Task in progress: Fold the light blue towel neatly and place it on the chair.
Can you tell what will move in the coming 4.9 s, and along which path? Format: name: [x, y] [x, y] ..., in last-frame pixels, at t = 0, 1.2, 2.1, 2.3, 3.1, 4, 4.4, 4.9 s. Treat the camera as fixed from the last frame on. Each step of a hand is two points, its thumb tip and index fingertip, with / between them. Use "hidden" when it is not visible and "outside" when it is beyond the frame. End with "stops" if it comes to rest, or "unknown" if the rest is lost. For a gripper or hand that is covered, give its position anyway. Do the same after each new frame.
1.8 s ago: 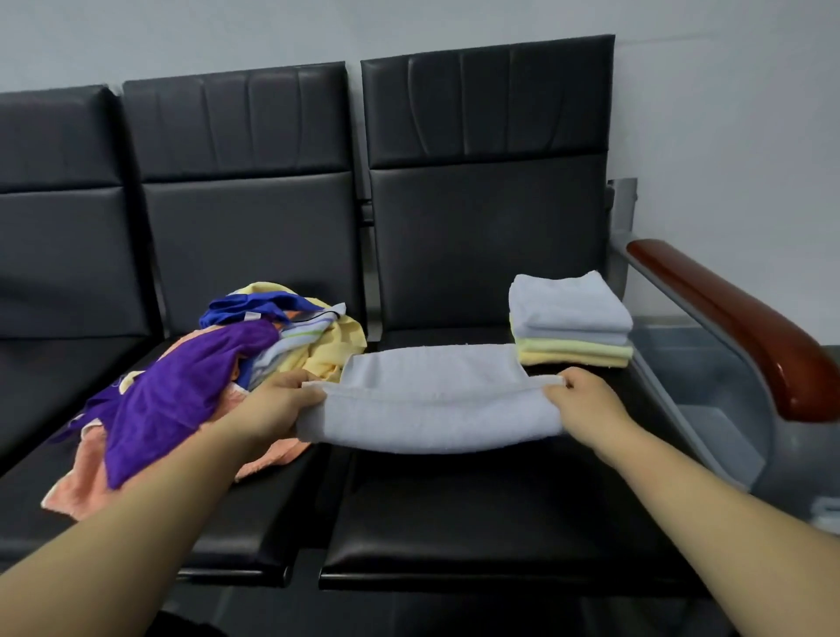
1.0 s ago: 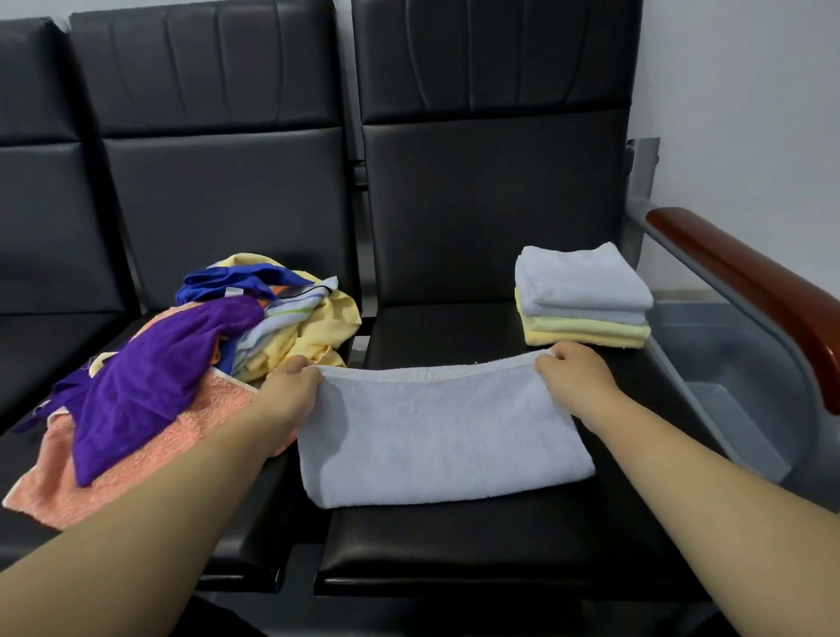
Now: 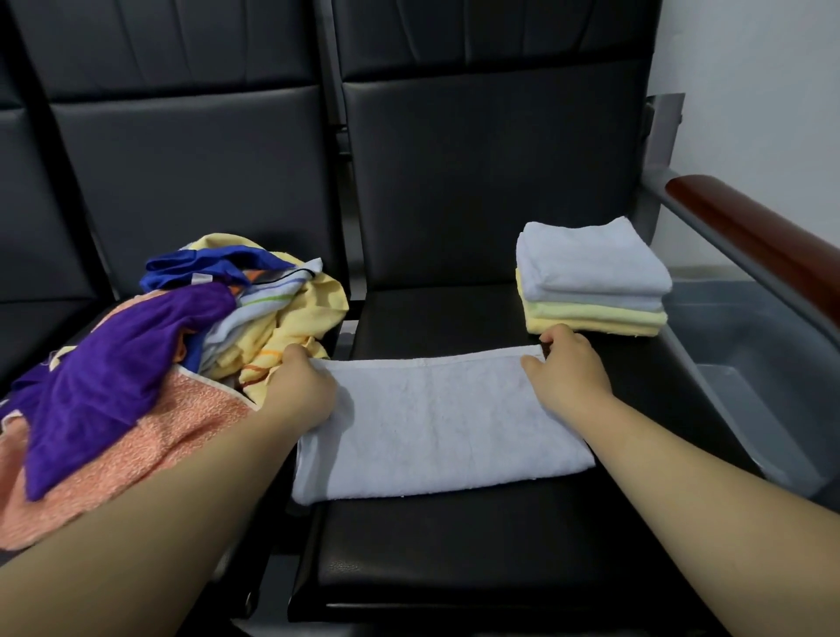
light blue towel: [440, 423] [478, 403] [467, 384] [461, 369] [463, 408] [459, 408] [453, 394] [539, 271]
left hand: [318, 370]/[304, 361] [486, 368]/[466, 345] [580, 521]/[568, 520] [578, 501]/[568, 499] [375, 365]/[394, 364] [380, 373]/[361, 368] [385, 349]/[380, 353] [504, 186]/[493, 177]
right hand: [529, 352]/[543, 337] [560, 393]/[577, 390] [612, 412]/[621, 419] [611, 391]/[604, 388] [476, 342]/[473, 334] [456, 326]/[474, 338] [469, 335]/[483, 338] [626, 199]/[635, 215]

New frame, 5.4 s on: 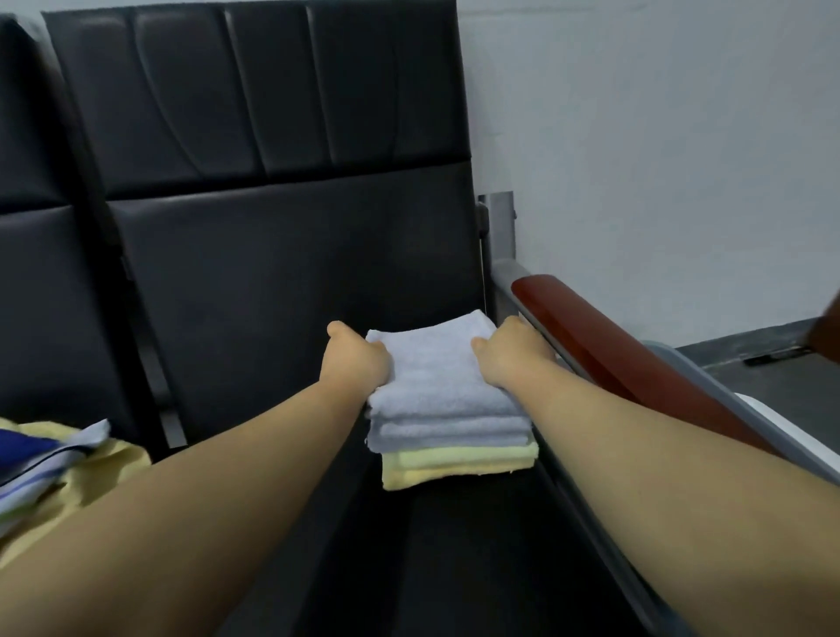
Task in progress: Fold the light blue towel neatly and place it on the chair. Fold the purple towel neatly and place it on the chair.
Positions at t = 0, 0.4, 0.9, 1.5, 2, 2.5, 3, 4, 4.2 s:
light blue towel: [437, 370] [408, 368] [438, 362] stops
left hand: [373, 338]/[351, 337] [318, 369]/[286, 360] outside outside outside outside outside/[190, 626] [182, 618]/[189, 597] outside/[224, 630]
right hand: [484, 339]/[504, 339] [414, 374]/[456, 345] outside/[6, 538] outside outside outside [323, 627]/[333, 610] [323, 597]/[320, 607] [298, 591]/[280, 604]

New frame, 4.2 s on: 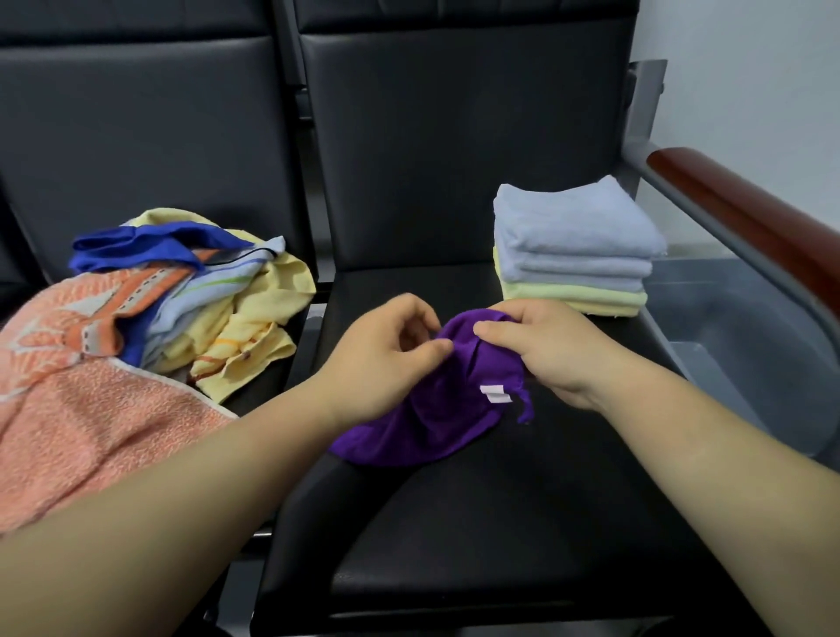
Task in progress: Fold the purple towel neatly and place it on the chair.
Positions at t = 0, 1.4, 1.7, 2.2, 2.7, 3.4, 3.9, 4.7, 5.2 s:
purple towel: [440, 401] [436, 391] [415, 378] [399, 359] [398, 333] [383, 191] [408, 349] [399, 387] [417, 397]
left hand: [450, 345]/[437, 333] [433, 351]/[435, 350] [384, 325]/[389, 326] [291, 352]/[307, 350] [155, 300]/[162, 304] [90, 75]/[85, 62] [235, 397]/[228, 401] [261, 375]/[279, 372] [278, 347]/[282, 369]
right hand: [476, 329]/[464, 333] [485, 321]/[486, 328] [480, 327]/[479, 330] [493, 344]/[497, 357] [522, 275]/[541, 293] [579, 46]/[580, 53] [528, 384]/[550, 388] [494, 363]/[508, 383] [532, 349]/[553, 368]

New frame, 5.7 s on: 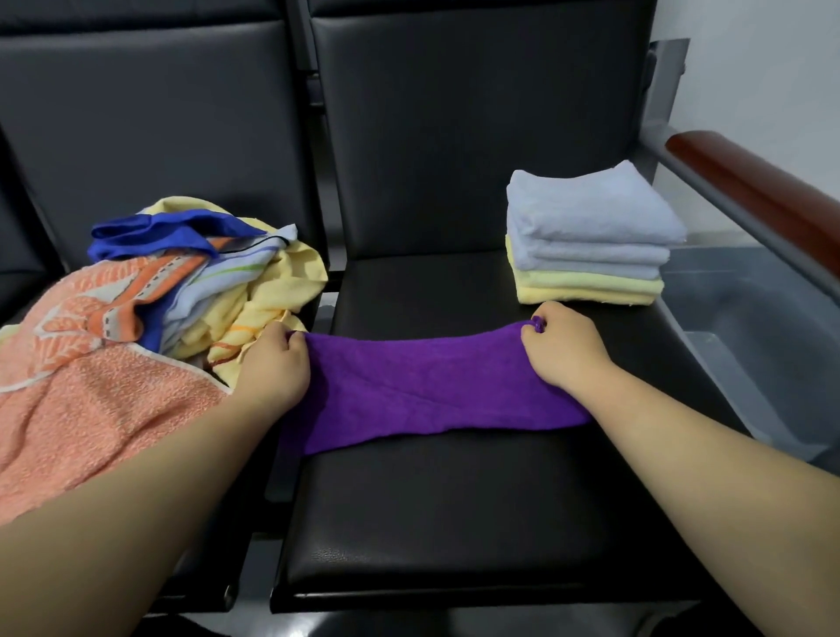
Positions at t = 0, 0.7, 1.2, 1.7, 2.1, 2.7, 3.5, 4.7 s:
left hand: [294, 330]/[294, 345] [311, 352]/[281, 344] [312, 369]/[309, 369] [312, 385]/[312, 354] [329, 377]/[318, 363] [356, 368]/[348, 362] [316, 400]/[314, 387] [494, 407]/[486, 363]
right hand: [536, 323]/[537, 337] [521, 334]/[546, 304] [486, 366]/[500, 343] [488, 376]/[511, 329] [482, 364]/[501, 323] [499, 350]/[509, 335] [553, 390]/[555, 385] [545, 363]/[567, 365]

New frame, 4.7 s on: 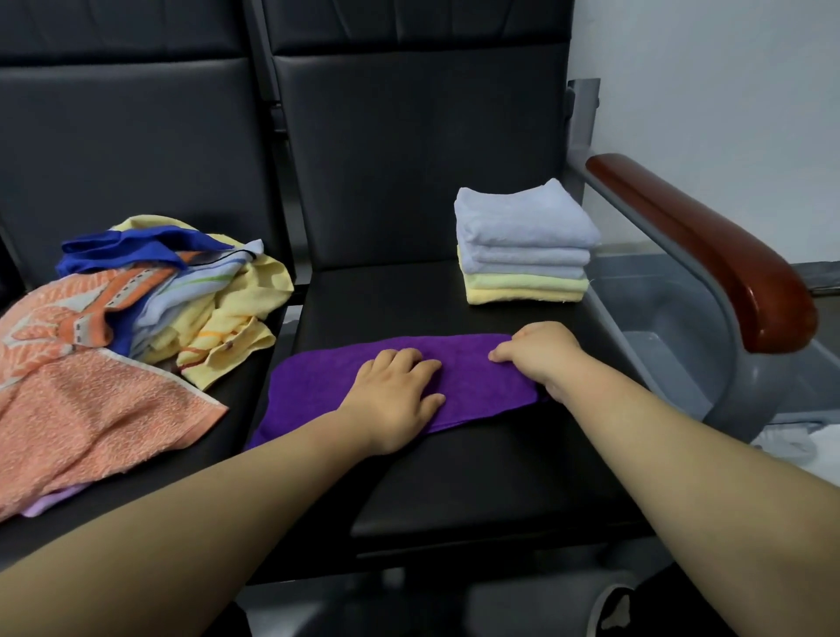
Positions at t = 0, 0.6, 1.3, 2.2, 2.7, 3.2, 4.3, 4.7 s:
purple towel: [394, 374] [404, 371] [407, 370] [413, 371] [414, 372] [421, 381] [402, 359] [391, 363]
left hand: [444, 392]/[438, 355] [448, 395]/[445, 354] [446, 395]/[445, 355] [458, 400]/[450, 349] [456, 394]/[441, 349] [383, 341]/[375, 347] [515, 394]/[513, 389] [493, 393]/[513, 392]
right hand: [488, 352]/[509, 354] [486, 349]/[504, 352] [503, 341]/[508, 331] [508, 360]/[507, 330] [494, 332]/[500, 316] [487, 333]/[490, 330] [504, 328]/[510, 320] [513, 323]/[510, 309]

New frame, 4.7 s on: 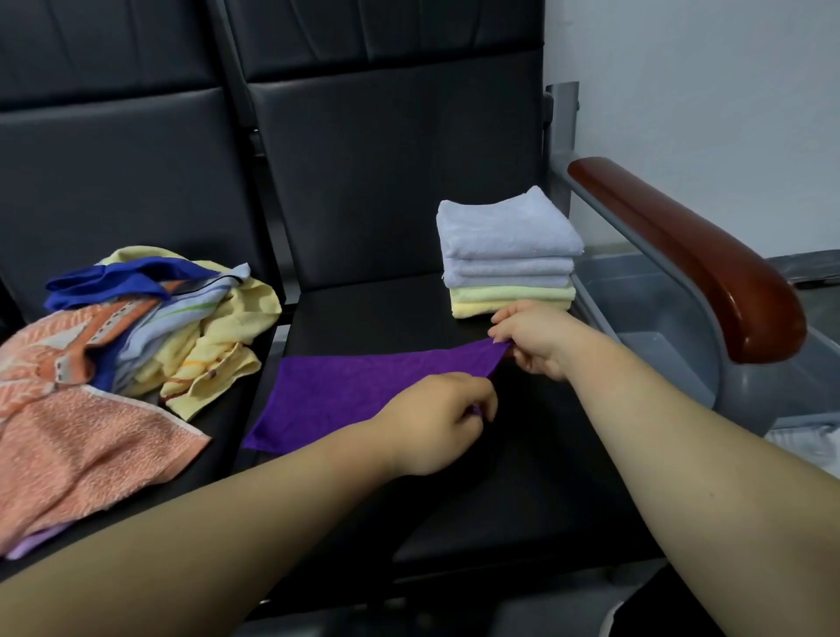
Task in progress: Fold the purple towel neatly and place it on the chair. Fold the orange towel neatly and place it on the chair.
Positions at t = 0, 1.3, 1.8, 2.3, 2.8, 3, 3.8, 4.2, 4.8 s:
purple towel: [361, 390] [336, 415] [332, 391] [451, 240] [496, 218] [497, 226] [506, 215] stops
orange towel: [72, 427] [72, 427] [72, 427] [72, 427] [72, 427] [72, 427] [72, 427] [72, 427] [50, 422]
left hand: [471, 414]/[492, 413] [261, 411]/[246, 411] [268, 371]/[262, 380] [390, 199]/[381, 189] [456, 182]/[443, 170] [456, 191]/[432, 184] [149, 296]/[121, 282] [28, 405]/[28, 370] [27, 373]/[22, 379]
right hand: [495, 338]/[491, 324] [286, 335]/[300, 340] [327, 334]/[333, 332] [482, 188]/[496, 198] [530, 184]/[541, 196] [524, 184]/[544, 202] [230, 291]/[268, 268] [78, 403]/[102, 398] [44, 359]/[89, 358]

